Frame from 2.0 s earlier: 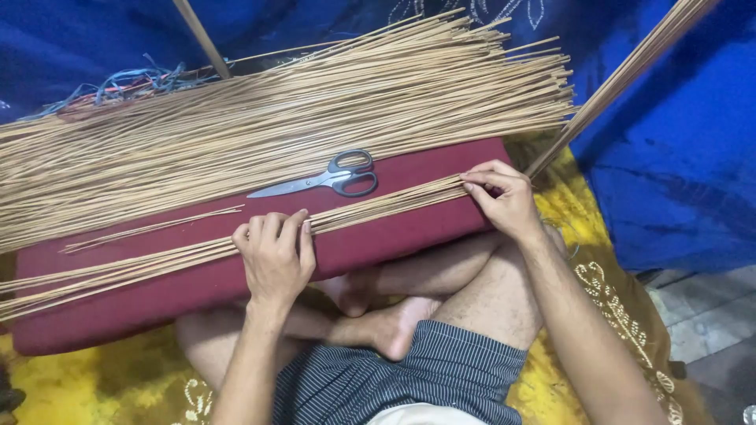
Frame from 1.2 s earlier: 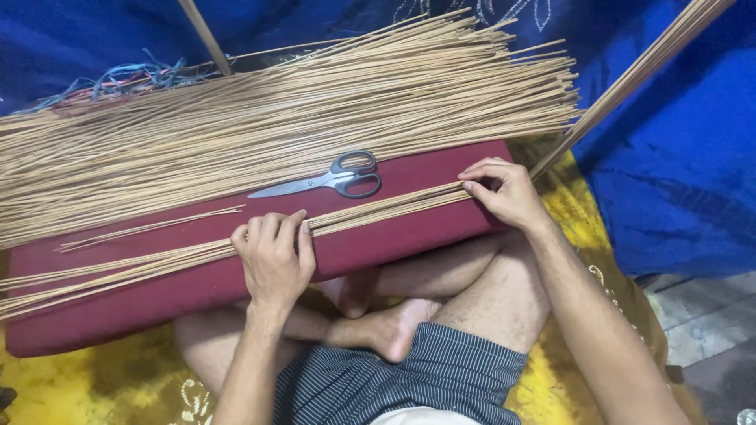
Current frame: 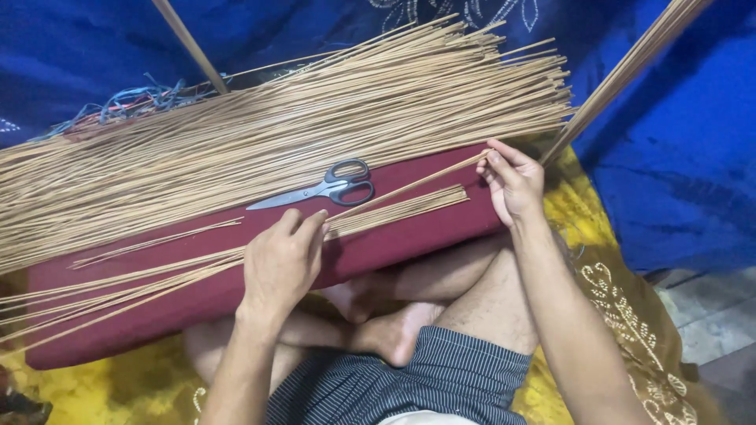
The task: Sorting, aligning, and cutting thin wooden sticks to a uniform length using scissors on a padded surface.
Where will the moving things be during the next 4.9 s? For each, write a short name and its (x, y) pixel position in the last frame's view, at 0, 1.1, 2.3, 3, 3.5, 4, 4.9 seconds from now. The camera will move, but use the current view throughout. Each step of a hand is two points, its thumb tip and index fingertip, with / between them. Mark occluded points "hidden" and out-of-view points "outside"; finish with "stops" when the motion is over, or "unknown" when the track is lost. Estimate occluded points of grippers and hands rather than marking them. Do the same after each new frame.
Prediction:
pair of thin wooden sticks: (266, 241) (270, 240) (258, 251) (308, 245) (343, 245) (371, 245) (289, 247)
left hand: (323, 225)/(324, 217) (316, 226)/(320, 222) (324, 243)/(313, 240) (296, 249)/(288, 245) (316, 248)/(310, 250) (257, 257)/(253, 260) (161, 245)/(172, 214)
right hand: (492, 158)/(494, 143) (487, 164)/(491, 147) (399, 227)/(396, 227) (378, 236)/(379, 236) (339, 256)/(339, 251) (354, 254)/(346, 248) (320, 245)/(313, 258)

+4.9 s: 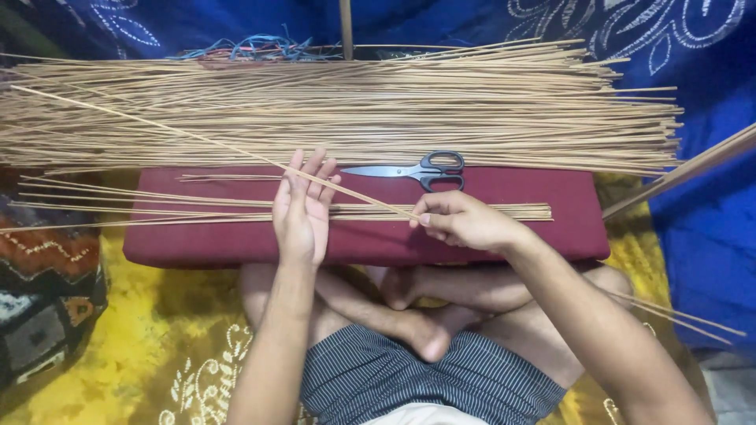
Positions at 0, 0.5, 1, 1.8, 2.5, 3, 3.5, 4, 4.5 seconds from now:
black-handled scissors: (417, 172) (417, 172) (413, 169) (370, 156) (338, 166) (340, 165) (339, 173) (360, 154) (398, 169)
pair of thin wooden sticks: (396, 210) (403, 213) (363, 210) (354, 209) (345, 201) (343, 201) (344, 203) (442, 278) (456, 287)
left hand: (292, 175)/(301, 151) (304, 170)/(303, 148) (306, 182)/(308, 167) (307, 186)/(313, 169) (323, 187)/(330, 178) (321, 184)/(332, 177) (320, 187)/(331, 186) (314, 188)/(328, 174) (318, 191)/(329, 178)
right hand: (423, 217)/(415, 227) (437, 226)/(426, 233) (448, 181)/(449, 167) (383, 194)/(418, 161) (356, 172)/(370, 144) (366, 153)/(375, 144) (363, 168)/(364, 151) (382, 160)/(387, 138) (429, 174)/(428, 170)

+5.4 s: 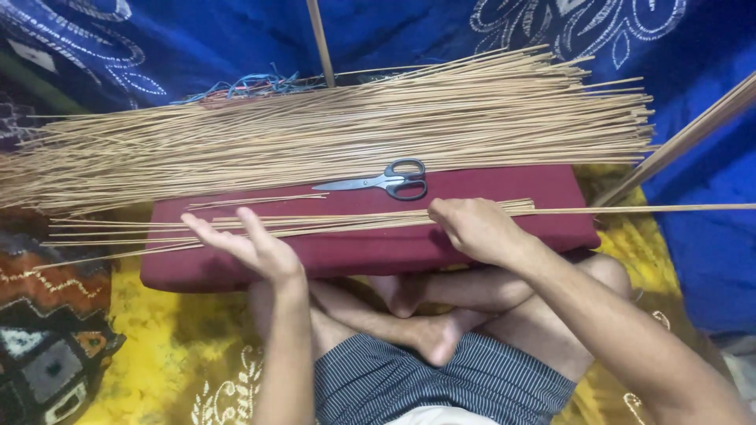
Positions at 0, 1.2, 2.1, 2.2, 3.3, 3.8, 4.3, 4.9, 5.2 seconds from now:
pair of thin wooden sticks: (579, 210) (397, 215) (386, 215) (388, 213) hidden hidden hidden hidden hidden
left hand: (239, 205)/(188, 213) (365, 221)/(361, 222) (416, 210)/(411, 213) (419, 210)/(416, 210) (419, 216)/(413, 208) (406, 218)/(404, 209) (396, 220)/(394, 210) (358, 214)/(356, 208) (354, 211)/(354, 208)
right hand: (445, 218)/(442, 221) (481, 212)/(486, 213) (545, 209)/(543, 197) (544, 210)/(542, 200) (550, 209)/(545, 199) (548, 210)/(541, 196) (528, 199)/(525, 185) (408, 199)/(412, 165) (414, 195)/(407, 160)

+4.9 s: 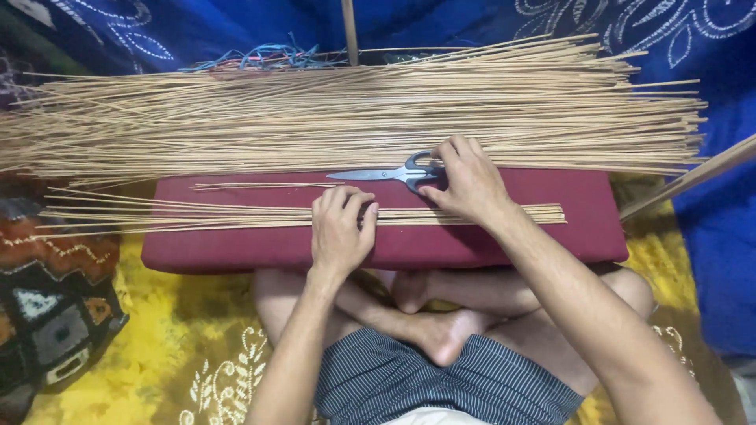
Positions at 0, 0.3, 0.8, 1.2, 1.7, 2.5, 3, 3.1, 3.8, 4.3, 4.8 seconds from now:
black-handled scissors: (402, 174) (403, 177) (431, 183) (432, 182) (432, 180) (423, 178) stops
thin wooden stick: hidden hidden hidden hidden (361, 154) (358, 152) (359, 154) (359, 153) (353, 168) (328, 198) (342, 196)
left hand: (375, 206)/(373, 200) (372, 203)/(372, 200) (360, 177)/(365, 168) (376, 170)/(377, 162) (376, 152)/(376, 151) (375, 137)/(374, 145) (381, 143)/(384, 143) (378, 143)/(383, 143) (346, 158)/(356, 161) (383, 198)/(389, 191) (436, 192)/(440, 186)
right hand: (428, 194)/(435, 157) (434, 190)/(431, 152) (462, 198)/(452, 183) (460, 190)/(452, 181) (460, 187)/(453, 175) (454, 178)/(463, 170) (451, 161)/(455, 141) (456, 157)/(454, 141) (484, 164)/(485, 163) (513, 196)/(511, 188) (544, 200)/(540, 192)

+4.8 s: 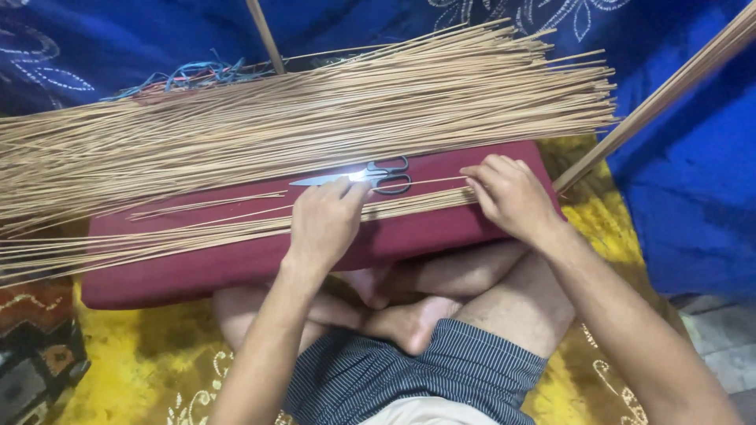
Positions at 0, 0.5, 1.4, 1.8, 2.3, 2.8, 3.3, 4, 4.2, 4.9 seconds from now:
thin wooden stick: (272, 210) (287, 214) (283, 217) (291, 208) (296, 211) (293, 215) (308, 222) (359, 210) (376, 200) (402, 200)
left hand: (364, 191)/(367, 185) (376, 202)/(381, 195) (379, 211)/(375, 201) (371, 194)/(365, 190) (371, 188)/(371, 190) (352, 198)/(340, 213) (385, 212)/(375, 218) (370, 207)/(352, 213) (327, 201)/(313, 211) (331, 201)/(317, 208)
right hand: (471, 183)/(466, 176) (504, 187)/(501, 182) (496, 191)/(499, 188) (511, 168)/(507, 161) (510, 159)/(519, 138) (527, 157)/(534, 138) (414, 215)/(409, 213) (411, 210)/(405, 211) (446, 195)/(444, 194) (424, 206)/(425, 208)

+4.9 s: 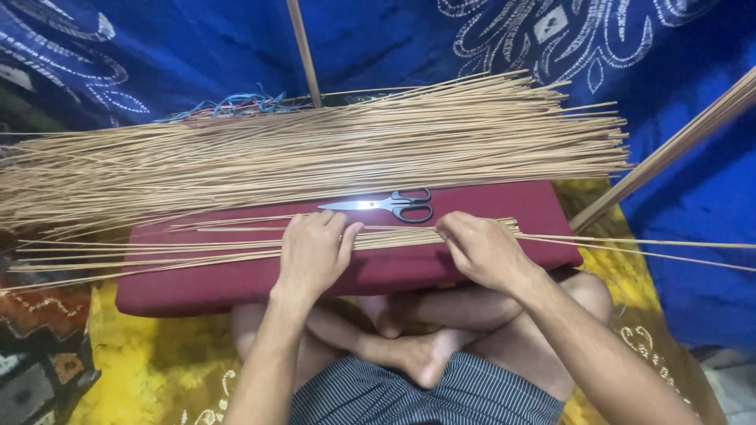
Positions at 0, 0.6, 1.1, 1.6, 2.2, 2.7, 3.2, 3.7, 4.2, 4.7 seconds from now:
black-handled scissors: (389, 204) (389, 204) (389, 204) (389, 204) (389, 204) (383, 204) (388, 187) (323, 198) (316, 199) (311, 199)
thin wooden stick: (425, 229) (423, 232) (400, 222) (387, 231) (374, 247) (351, 250) (338, 246) (328, 244) stops
left hand: (358, 225)/(343, 230) (353, 222)/(342, 224) (308, 211)/(302, 203) (278, 203)/(273, 180) (294, 218)/(291, 202) (291, 229)/(288, 212) (298, 229)/(292, 210) stops
right hand: (447, 236)/(447, 238) (448, 238)/(440, 239) (453, 238)/(440, 235) (461, 250)/(448, 255) (431, 223)/(429, 213) (407, 217)/(410, 209) (410, 216)/(411, 200) (344, 224)/(370, 196) (340, 212)/(346, 183) (339, 205)/(340, 177)

